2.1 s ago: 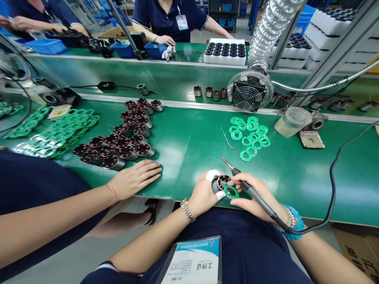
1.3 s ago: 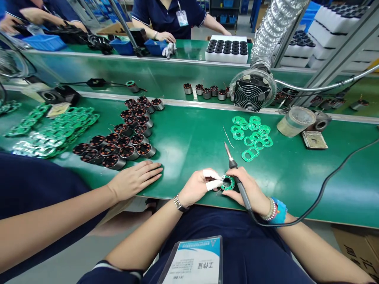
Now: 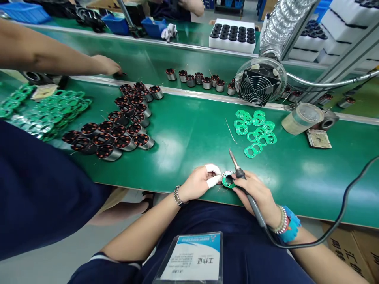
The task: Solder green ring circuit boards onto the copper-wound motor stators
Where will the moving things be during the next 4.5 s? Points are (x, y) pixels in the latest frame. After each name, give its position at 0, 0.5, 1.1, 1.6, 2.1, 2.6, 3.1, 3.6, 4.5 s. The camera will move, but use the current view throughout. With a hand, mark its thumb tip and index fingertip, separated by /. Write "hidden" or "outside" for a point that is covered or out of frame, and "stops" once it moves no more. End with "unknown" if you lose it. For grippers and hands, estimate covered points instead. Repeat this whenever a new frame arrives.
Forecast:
black soldering iron: (248, 192) (266, 201) (269, 197) (246, 185) (242, 184) (266, 199) (269, 205) (248, 187) (244, 191)
left hand: (224, 179)/(220, 179) (223, 178)/(220, 178) (223, 177)/(220, 178) (220, 186)/(221, 184) (228, 182)/(224, 183) (226, 184)/(223, 184) (226, 184)/(223, 185) (225, 188)/(223, 182) (231, 186)/(228, 185)
right hand: (237, 189)/(230, 185) (252, 196)/(243, 189) (252, 192)/(245, 183) (233, 186)/(229, 173) (230, 179)/(225, 173) (250, 193)/(243, 183) (253, 200)/(244, 195) (236, 186)/(229, 176) (235, 184)/(228, 181)

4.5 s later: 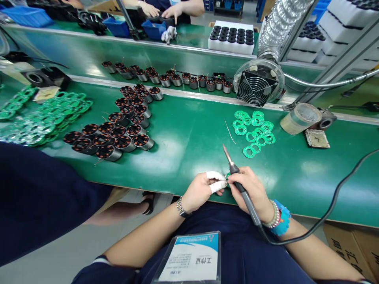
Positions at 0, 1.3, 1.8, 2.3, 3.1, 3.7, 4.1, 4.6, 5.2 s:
black soldering iron: (242, 190) (296, 185) (305, 152) (288, 150) (259, 165) (253, 182) (247, 188) (246, 186) (276, 196)
copper-wound motor stator: (228, 181) (232, 180) (234, 136) (224, 116) (204, 76) stops
green ring circuit board: (229, 178) (233, 178) (237, 134) (226, 114) (204, 71) stops
copper-wound motor stator: (143, 142) (143, 142) (143, 142) (143, 142) (145, 142) (191, 166) (208, 177) (220, 188) (219, 182)
green ring circuit board: hidden (248, 153) (248, 153) (248, 153) (250, 155) (241, 173) (236, 179) (235, 177) (238, 179)
left hand: (230, 185)/(226, 184) (227, 184)/(223, 185) (226, 157)/(230, 140) unknown
right hand: (233, 183)/(227, 181) (279, 177)/(275, 169) (295, 139)/(294, 134) (275, 149)/(274, 141) (256, 162)/(249, 154) (243, 178)/(240, 169) (236, 183)/(233, 175) (236, 182)/(234, 172) (263, 192)/(258, 185)

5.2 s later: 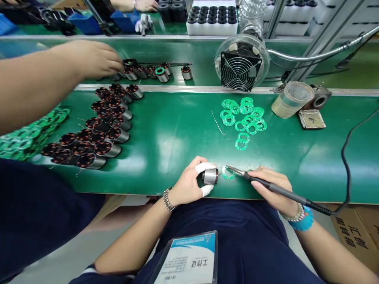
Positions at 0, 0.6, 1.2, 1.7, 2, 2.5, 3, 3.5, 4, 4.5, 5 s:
black soldering iron: (268, 185) (264, 186) (267, 183) (253, 183) (251, 177) (228, 177) (229, 172) (230, 174) (249, 187) (244, 182) (236, 181)
copper-wound motor stator: (210, 177) (209, 177) (209, 176) (210, 174) (213, 174) (213, 174) (213, 173) (211, 173) (214, 174) (215, 173) (218, 174)
green ring circuit board: (228, 172) (228, 172) (228, 172) (232, 172) (227, 172) (215, 172) (215, 171) (213, 171) (215, 171) (216, 171) (220, 171)
left hand: (209, 184)/(216, 169) (210, 183)/(215, 168) (209, 184)/(216, 169) (216, 185)/(213, 166) (221, 180)/(214, 166) (204, 178)/(207, 177) (209, 171)/(208, 168) (208, 172)/(207, 174) (208, 173)/(207, 174) (208, 173)/(207, 174) (211, 180)/(211, 180)
right hand: (254, 182)/(248, 176) (249, 183)/(243, 179) (252, 182)/(249, 176) (241, 175)/(235, 170) (229, 177)/(231, 163) (211, 182)/(207, 167) (212, 176)/(209, 162) (217, 171)/(210, 163) (233, 184)/(224, 180) (227, 178)/(218, 172) (222, 179)/(218, 168)

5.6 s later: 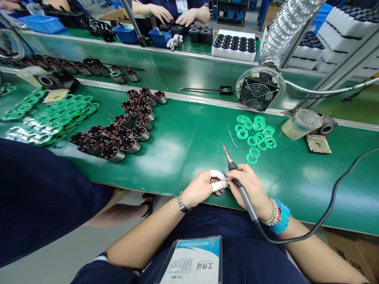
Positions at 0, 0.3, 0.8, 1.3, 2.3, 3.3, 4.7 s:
black soldering iron: (241, 189) (256, 195) (269, 204) (258, 192) (252, 196) (266, 197) (263, 167)
copper-wound motor stator: (229, 181) (231, 183) (231, 182) (230, 182) (237, 182) (235, 183) (236, 171)
green ring circuit board: (230, 180) (232, 181) (232, 179) (232, 180) (239, 180) (236, 181) (237, 168)
left hand: (232, 186)/(228, 185) (229, 186)/(225, 186) (227, 186)/(224, 185) (228, 185)/(224, 185) (231, 186)/(227, 180) (230, 185)/(227, 188) (235, 181)/(238, 157)
right hand: (232, 182)/(224, 179) (241, 187)/(236, 183) (254, 199)/(246, 195) (244, 191)/(237, 182) (237, 189)/(238, 176) (247, 188)/(245, 183) (254, 164)/(251, 155)

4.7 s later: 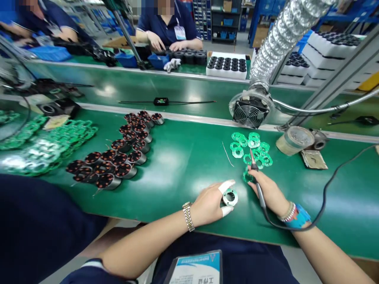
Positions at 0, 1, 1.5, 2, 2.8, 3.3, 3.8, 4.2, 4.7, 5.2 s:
black soldering iron: (259, 187) (256, 186) (254, 189) (244, 213) (243, 219) (242, 224) (270, 229) (267, 227) (267, 227) (270, 226)
copper-wound motor stator: (229, 199) (178, 128) stops
green ring circuit board: (230, 197) (177, 126) stops
copper-wound motor stator: hidden hidden hidden (202, 198) (207, 208) (216, 221) (214, 212) stops
green ring circuit board: (249, 177) (246, 174) (245, 177) (234, 203) (233, 206) (230, 209) (233, 207) stops
right hand: (249, 183)/(246, 174) (250, 183)/(245, 175) (249, 185)/(243, 178) (239, 211)/(231, 205) (239, 211)/(230, 207) (233, 217)/(228, 211) (256, 223)/(251, 216) (253, 223)/(248, 218) (253, 224)/(248, 218) (257, 222)/(252, 216)

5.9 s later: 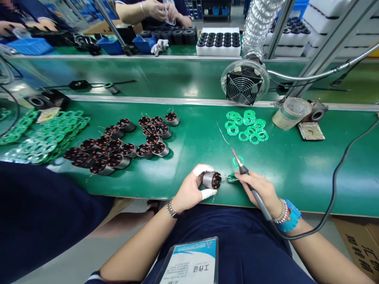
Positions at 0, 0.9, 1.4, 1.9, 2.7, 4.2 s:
black soldering iron: (253, 192) (240, 193) (231, 197) (227, 188) (225, 185) (246, 195)
green ring circuit board: (233, 178) (213, 190) (216, 192) (213, 186) (211, 183) (213, 183)
left hand: (218, 191)/(215, 172) (214, 191)/(209, 176) (211, 191)/(209, 177) (212, 190)/(209, 177) (205, 183)/(205, 182) (206, 185)/(204, 185)
right hand: (242, 184)/(235, 179) (222, 194)/(218, 184) (217, 202)/(211, 186) (211, 197)/(210, 180) (211, 193)/(210, 177) (231, 194)/(224, 191)

